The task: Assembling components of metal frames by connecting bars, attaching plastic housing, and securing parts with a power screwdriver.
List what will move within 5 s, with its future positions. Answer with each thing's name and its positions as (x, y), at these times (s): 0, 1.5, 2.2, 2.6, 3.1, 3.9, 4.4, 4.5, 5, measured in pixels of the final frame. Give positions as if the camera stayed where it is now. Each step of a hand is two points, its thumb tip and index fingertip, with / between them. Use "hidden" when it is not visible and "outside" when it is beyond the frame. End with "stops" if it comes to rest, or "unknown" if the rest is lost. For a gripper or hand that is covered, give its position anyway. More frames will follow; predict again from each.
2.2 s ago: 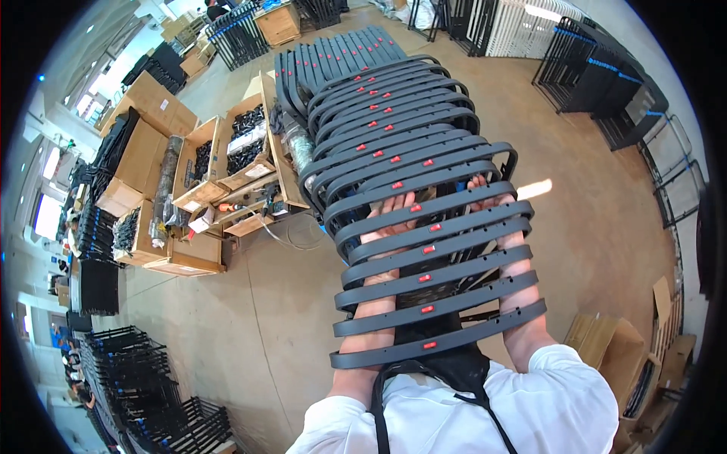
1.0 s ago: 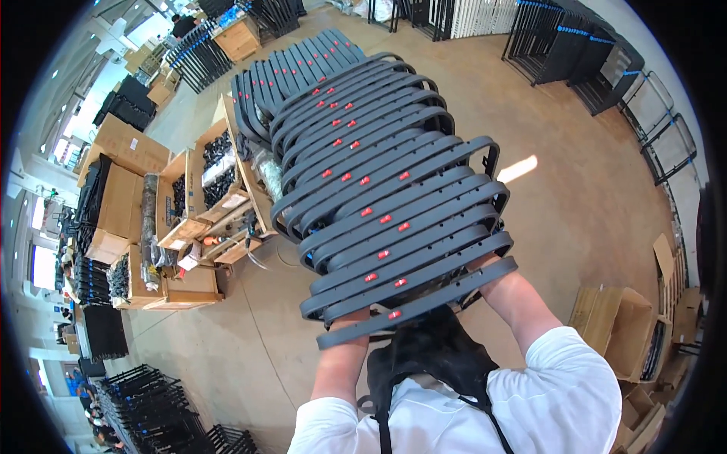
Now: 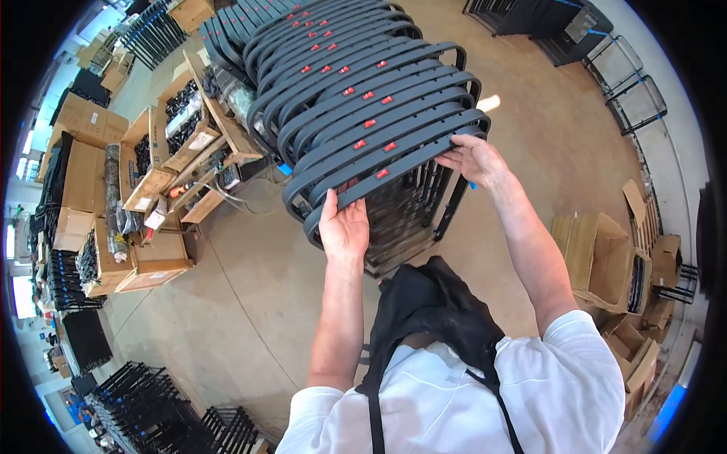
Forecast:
black metal frame with blue clips: (400, 199) (399, 266) (248, 200) (168, 154) (136, 169) (174, 163) (174, 155) (169, 147) (168, 143)
pneumatic power screwdriver: hidden hidden (227, 162) (227, 162) (227, 162) (227, 162) (227, 162) (225, 164) (216, 114)
left hand: (328, 191)/(335, 176) (361, 301)/(342, 287) (157, 254)/(161, 249) (137, 229)/(147, 229) (113, 249)/(119, 254) (117, 249)/(116, 254) (146, 192)/(150, 193) (169, 193)/(171, 195) (173, 133)/(179, 126)
right hand: (454, 136)/(442, 137) (384, 282)/(379, 292) (329, 297)/(316, 297) (333, 195)/(326, 186) (168, 127)/(171, 133) (231, 170)/(242, 167) (226, 168)/(234, 163) (221, 174)/(231, 167) (200, 119)/(215, 122)

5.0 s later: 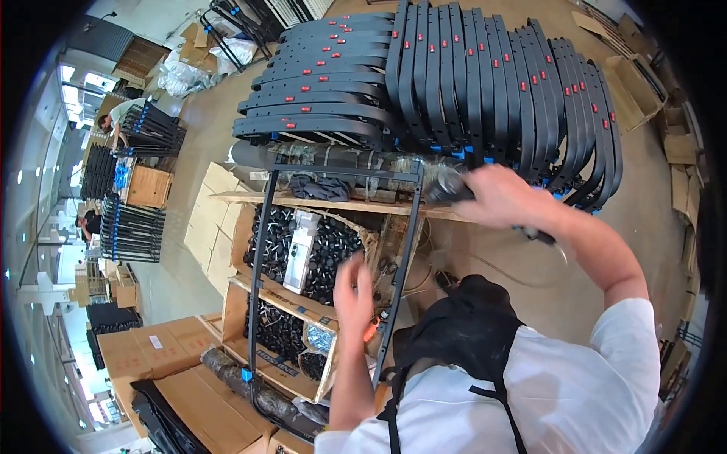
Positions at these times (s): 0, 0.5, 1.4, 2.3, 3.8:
pneumatic power screwdriver: (466, 191) (428, 168) (428, 170) (244, 152) (242, 146)
left hand: (366, 269)/(360, 257) (405, 138)/(423, 145) (413, 142)/(427, 151) (210, 147)/(227, 144) (212, 149)/(227, 146)
right hand: (466, 207)/(473, 201) (434, 180)/(446, 182) (433, 192)/(444, 189) (245, 166)/(261, 159) (244, 161)/(243, 162)

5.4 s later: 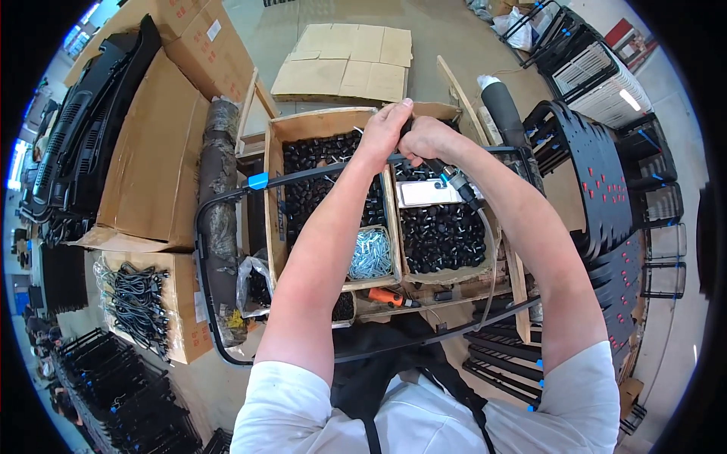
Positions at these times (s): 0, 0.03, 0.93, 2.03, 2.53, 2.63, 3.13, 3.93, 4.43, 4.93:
pneumatic power screwdriver: (415, 138) (414, 138) (458, 362) (436, 349) (465, 349) (463, 348) (393, 325) (288, 249) (287, 248) (287, 243)
left hand: (406, 101)/(413, 117) (406, 102)/(414, 117) (464, 354)/(468, 352) (444, 348)/(449, 338) (467, 342)/(471, 331) (468, 342)/(472, 331) (385, 307)/(385, 292) (274, 227)/(280, 238) (273, 226)/(277, 238) (277, 222)/(270, 232)
right hand: (404, 151)/(411, 156) (404, 152)/(411, 156) (451, 378)/(465, 377) (440, 362)/(447, 358) (463, 352)/(463, 347) (463, 351)/(462, 347) (400, 351)/(404, 306) (295, 269)/(291, 235) (293, 269)/(291, 232) (287, 267)/(290, 223)

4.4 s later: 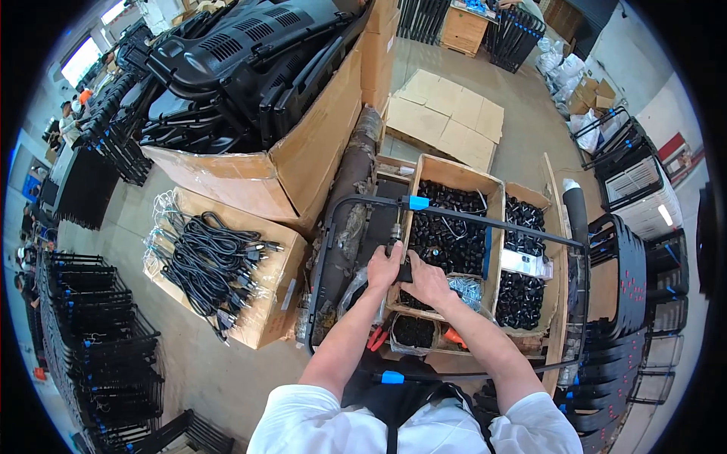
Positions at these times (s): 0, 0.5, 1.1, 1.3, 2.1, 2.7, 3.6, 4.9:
pneumatic power screwdriver: (402, 266) (404, 261) (402, 259) (400, 263) (411, 268) (411, 266) (413, 260) (410, 327)
left hand: (399, 242)/(389, 254) (403, 240)/(385, 246) (402, 238)/(381, 242) (403, 242)/(381, 245) (415, 253)/(394, 254) (417, 250)/(394, 250) (419, 241)/(393, 242) (416, 308)/(410, 312)
right hand: (403, 286)/(413, 253) (401, 282)/(415, 245) (401, 280)/(407, 258) (400, 283)/(407, 261) (414, 290)/(423, 266) (417, 288)/(425, 262) (417, 280)/(425, 251) (416, 353)/(422, 326)

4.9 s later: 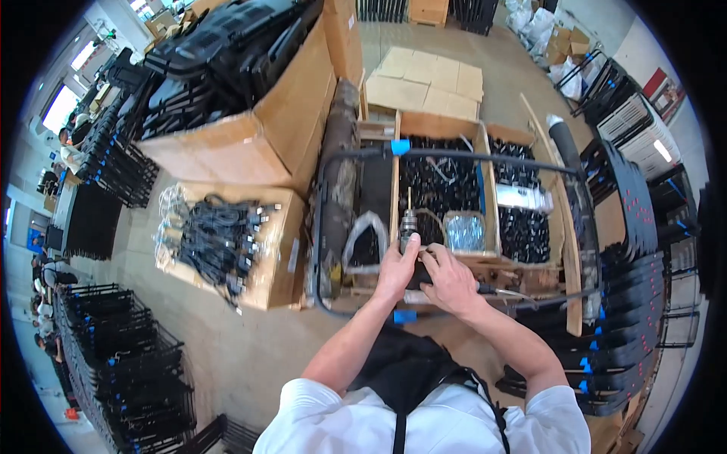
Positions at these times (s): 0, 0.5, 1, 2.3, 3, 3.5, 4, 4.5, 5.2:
pneumatic power screwdriver: (416, 261) (394, 359) (386, 358) (380, 341) (375, 344) (390, 349) (390, 342) (393, 335) (409, 339)
left hand: (417, 239)/(414, 249) (394, 353)/(394, 357) (388, 345)/(386, 351) (384, 327)/(379, 332) (381, 330)/(377, 334) (397, 337)/(394, 342) (398, 330)/(391, 335) (401, 323)/(385, 325) (410, 331)/(402, 330)
right hand: (426, 288)/(426, 256) (405, 389)/(406, 362) (397, 381)/(402, 356) (390, 366)/(397, 338) (387, 370)/(390, 351) (402, 374)/(408, 351) (402, 368)/(411, 343) (402, 361)/(410, 338) (413, 367)/(414, 351)

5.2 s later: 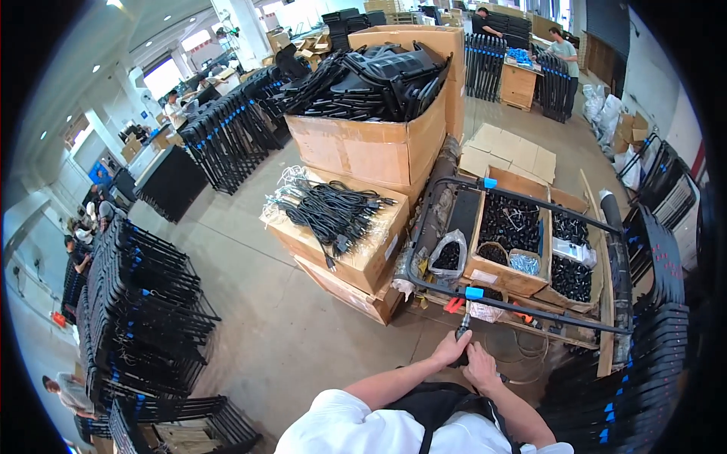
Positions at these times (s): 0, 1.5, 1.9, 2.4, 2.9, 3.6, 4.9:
pneumatic power screwdriver: (461, 350) (582, 334) (589, 328) stops
black threaded foot knob: hidden hidden (562, 293) (596, 241) (611, 225) (615, 231) (614, 234)
black threaded foot knob: hidden hidden hidden hidden (571, 281) (629, 334) (624, 337)
left hand: (468, 331)/(458, 337) (556, 301)/(558, 291) (564, 296)/(561, 292) (595, 242)/(593, 238) (613, 228)/(612, 225) (614, 226)/(617, 221) (614, 231)/(615, 230)
right hand: (462, 367)/(467, 350) (572, 354)/(580, 342) (593, 310)/(591, 315) (557, 298)/(557, 299) (570, 287)/(570, 286) (626, 335)/(629, 330) (623, 335)/(627, 344)

